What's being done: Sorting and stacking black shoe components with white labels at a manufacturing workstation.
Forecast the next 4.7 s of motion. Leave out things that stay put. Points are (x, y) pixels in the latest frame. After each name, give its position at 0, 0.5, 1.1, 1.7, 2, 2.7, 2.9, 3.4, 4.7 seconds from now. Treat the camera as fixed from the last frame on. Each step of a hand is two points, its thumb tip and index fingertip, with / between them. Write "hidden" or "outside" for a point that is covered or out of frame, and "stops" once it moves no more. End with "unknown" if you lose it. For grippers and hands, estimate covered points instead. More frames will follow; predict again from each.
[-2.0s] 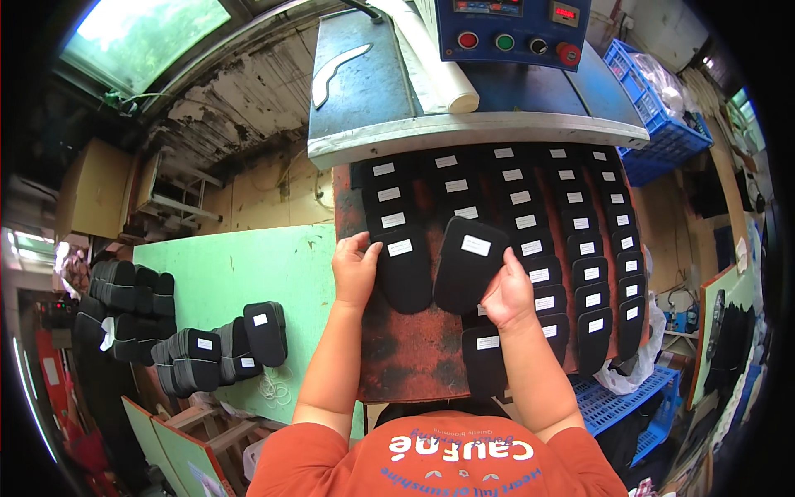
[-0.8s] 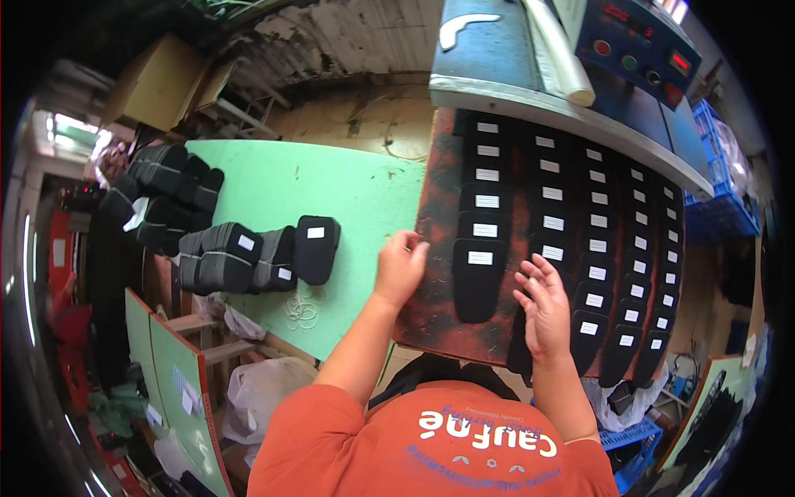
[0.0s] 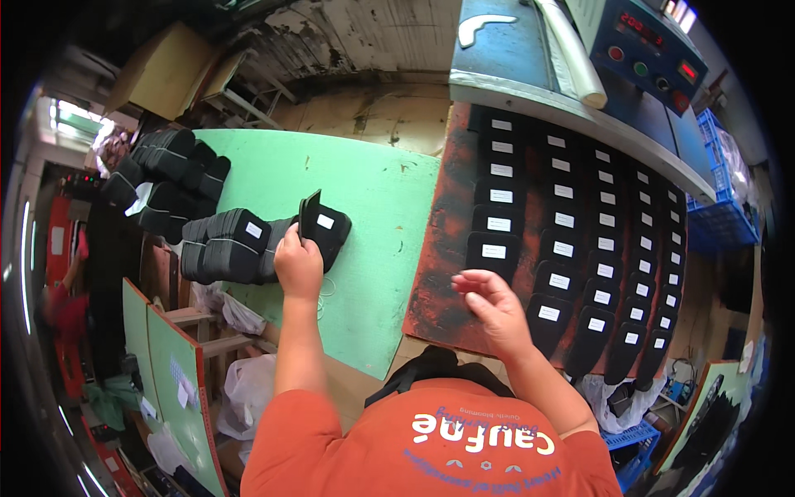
red sliding press tray: (553, 242) (553, 242) (553, 242) (553, 242) (571, 251) (570, 161) (573, 149) (572, 147) hidden
black labeled shoe piece: (308, 217) (516, 342) (479, 294) (493, 276) (493, 276) hidden hidden hidden hidden
black labeled shoe piece: hidden (505, 287) (520, 343) (470, 311) (481, 307) stops
stack of black labeled shoe pieces: (236, 245) (236, 245) (236, 245) (236, 245) (236, 245) (239, 239) (238, 246) (292, 263) (393, 237)
left hand: (309, 240)/(305, 228) (486, 314)/(482, 294) (458, 270)/(457, 268) (460, 288)/(455, 276) (448, 286)/(436, 271) (249, 255)/(219, 251) (244, 265)/(221, 263) (286, 304)/(277, 282) (356, 311)/(348, 305)
right hand: (471, 298)/(467, 269) (538, 330)/(506, 308) (535, 345)/(540, 321) (534, 371)/(524, 373) (547, 356)/(534, 361) (586, 209)/(580, 210) (589, 187)/(583, 189) (591, 174)/(582, 175) (408, 212)/(403, 211)

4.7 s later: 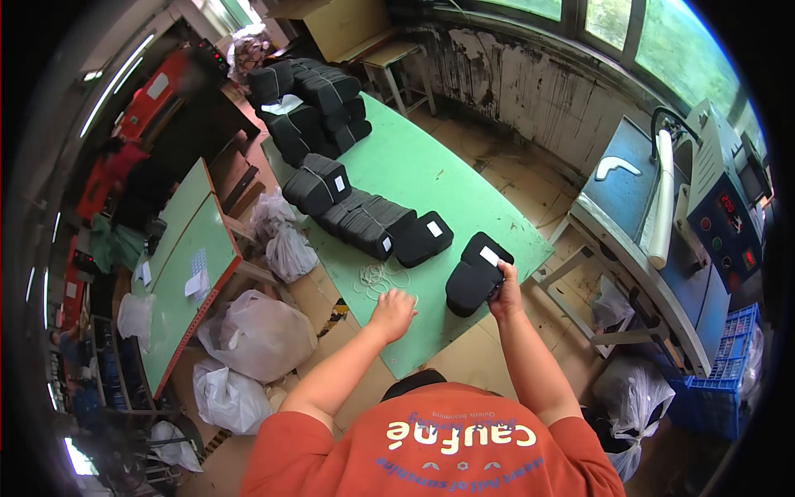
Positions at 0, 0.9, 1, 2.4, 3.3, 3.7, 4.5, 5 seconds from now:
red sliding press tray: hidden hidden hidden (635, 293) (609, 342) (595, 354) (586, 361) (586, 361)
stack of black labeled shoe pieces: (477, 275) hidden hidden (462, 300) stops
thick bundle of black shoe pieces: (317, 185) (442, 248) (453, 256) (450, 250) stops
bunch of black shoe pads: hidden hidden hidden hidden hidden hidden (584, 399) (546, 404)
thin rubber band: hidden (435, 267) (435, 267) (435, 333) (605, 355) hidden hidden hidden
left hand: (412, 312)/(410, 304) (419, 280)/(423, 247) (432, 287)/(434, 253) (412, 327)/(428, 310) (578, 366)/(580, 367) (619, 370)/(618, 354) (624, 335)/(621, 326) (607, 268)/(600, 252)
right hand: (500, 263)/(495, 260) (468, 302)/(494, 218) (482, 310)/(504, 223) (628, 324)/(613, 314) (597, 412)/(590, 392) (557, 436)/(561, 429) (574, 410)/(590, 413) (539, 418)/(555, 406)

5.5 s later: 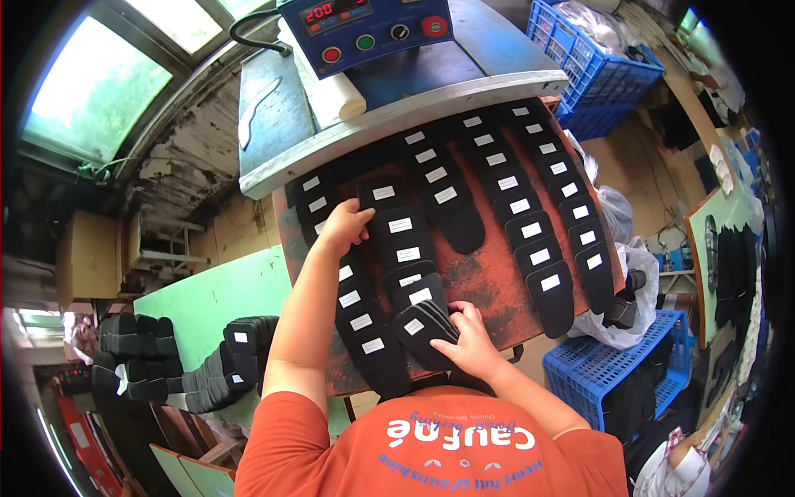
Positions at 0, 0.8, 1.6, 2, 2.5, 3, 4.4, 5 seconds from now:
bunch of black shoe pads: (429, 333) (452, 325) (394, 300) (409, 304) (411, 299) (505, 326) hidden hidden
bunch of black shoe pads: hidden hidden hidden hidden hidden hidden (445, 195) (529, 311)
left hand: (372, 212)/(370, 217) (337, 238)/(331, 231) (313, 270)/(328, 239) (377, 281)/(402, 258) (352, 296)/(363, 271) (430, 306)/(443, 295) (429, 164)/(411, 162) (453, 152)/(439, 154)
right hand: (435, 347)/(444, 323) (471, 330)/(453, 310) (423, 333)/(407, 289) (436, 344)/(421, 282) (435, 325)/(433, 247) (507, 345)/(474, 298) (480, 282)/(489, 235) (540, 330)/(539, 303)

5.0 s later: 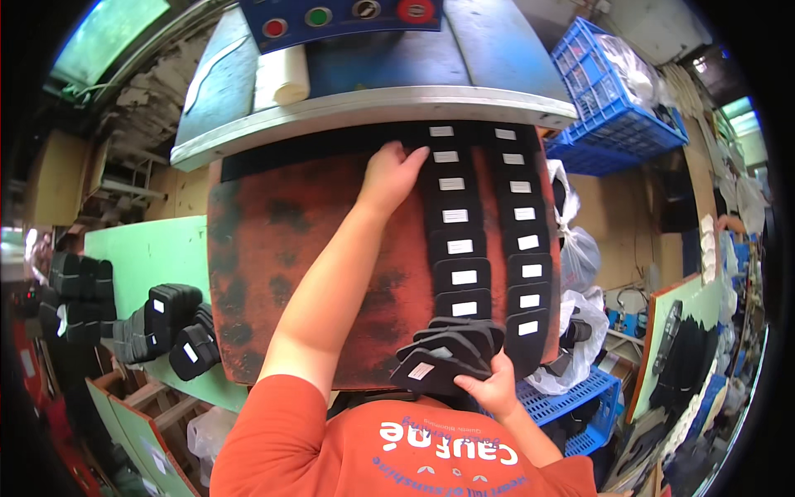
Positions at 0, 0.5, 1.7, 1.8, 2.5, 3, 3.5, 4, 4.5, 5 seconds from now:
bunch of black shoe pads: (445, 357) (452, 326) (467, 314) (470, 305) (475, 320) (491, 314) (350, 311) (237, 384) (344, 375) (512, 419)
thin rubber band: hidden hidden hidden hidden hidden hidden hidden (201, 371) (267, 379) (439, 424)
left hand: (418, 158)/(403, 154) (450, 288)/(457, 284) (422, 247)/(447, 241) (435, 240)/(457, 240) (468, 337)/(448, 262) (502, 338)/(484, 270) (223, 361)/(219, 363) (209, 372)/(209, 366) (283, 386)/(278, 375) (392, 422)/(412, 416)
right hand: (450, 380)/(458, 351) (468, 373)/(488, 351) (487, 347)/(520, 295) (489, 346)/(519, 294) (474, 353)/(484, 295) (494, 344)/(503, 292) (383, 351)/(365, 292) (241, 392)/(225, 368) (420, 324)/(381, 332) (539, 426)/(511, 383)

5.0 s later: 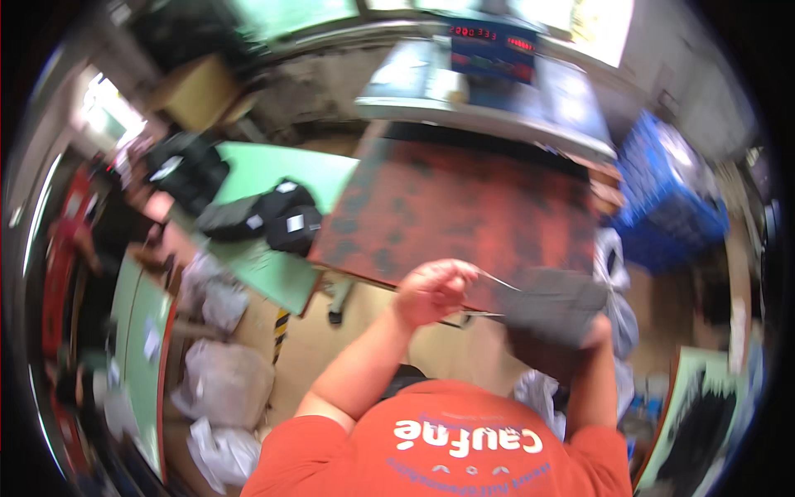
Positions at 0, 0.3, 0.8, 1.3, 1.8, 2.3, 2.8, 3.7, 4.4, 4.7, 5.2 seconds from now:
stack of black labeled shoe pieces: (294, 230) (294, 230) (294, 230) (294, 230) (311, 239) (282, 255) (363, 225) (558, 245) (584, 261) stops
bunch of black shoe pads: (550, 318) (549, 356) (583, 402) hidden hidden hidden hidden hidden hidden hidden hidden
thin rubber band: (493, 296) (520, 334) hidden hidden hidden hidden hidden hidden hidden hidden hidden
left hand: (459, 279)/(475, 282) (487, 366)/(503, 362) (489, 374)/(498, 368) (395, 328)/(397, 322) (283, 244)/(299, 246) (269, 264)/(283, 258) (351, 236)/(351, 226) (534, 254)/(532, 231) (544, 186)/(541, 189) (524, 178)/(514, 157) (510, 174)/(500, 156)
right hand: (573, 327)/(551, 278) (548, 370)/(564, 322) (586, 409)/(590, 421) (614, 319)/(624, 312) (307, 230)/(335, 205) (290, 247)/(309, 221) (380, 210)/(397, 204) (565, 263)/(560, 247) (595, 278)/(585, 263) stops

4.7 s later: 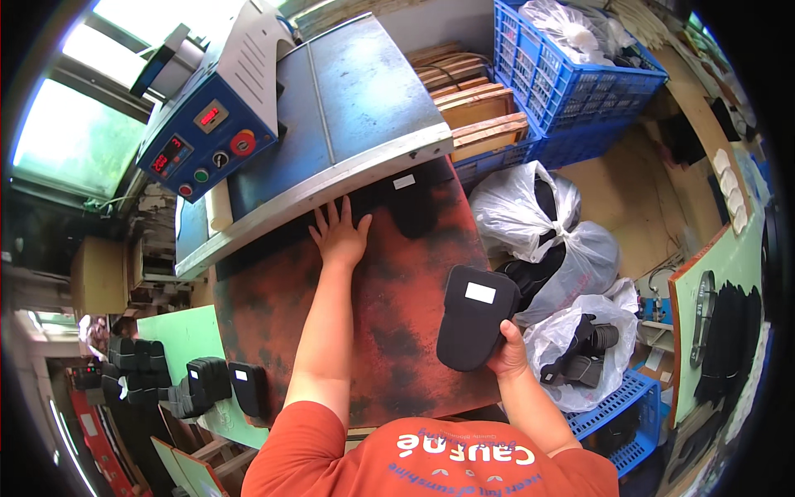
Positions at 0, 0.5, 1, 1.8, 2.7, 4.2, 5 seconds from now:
stack of black labeled shoe pieces: (477, 317) (470, 318) (467, 309) (489, 312) (498, 336) (511, 385) (550, 383)
black labeled shoe piece: hidden hidden hidden (435, 271) (427, 244) stops
black labeled shoe piece: hidden hidden hidden hidden (473, 332) (450, 298) (450, 298)
black labeled shoe piece: hidden hidden hidden hidden hidden (471, 357) (465, 333)
left hand: (364, 217)/(340, 199) (344, 229)/(323, 214) (438, 284)/(433, 280) (410, 254)/(408, 252) (443, 300)/(440, 285) (458, 358)/(453, 342) (453, 363)/(447, 353)
right hand: (501, 325)/(486, 294) (499, 323)/(484, 294) (487, 313)/(492, 281) (512, 314)/(506, 285) (516, 327)/(515, 301) (536, 379)/(534, 353) (580, 378)/(558, 356)

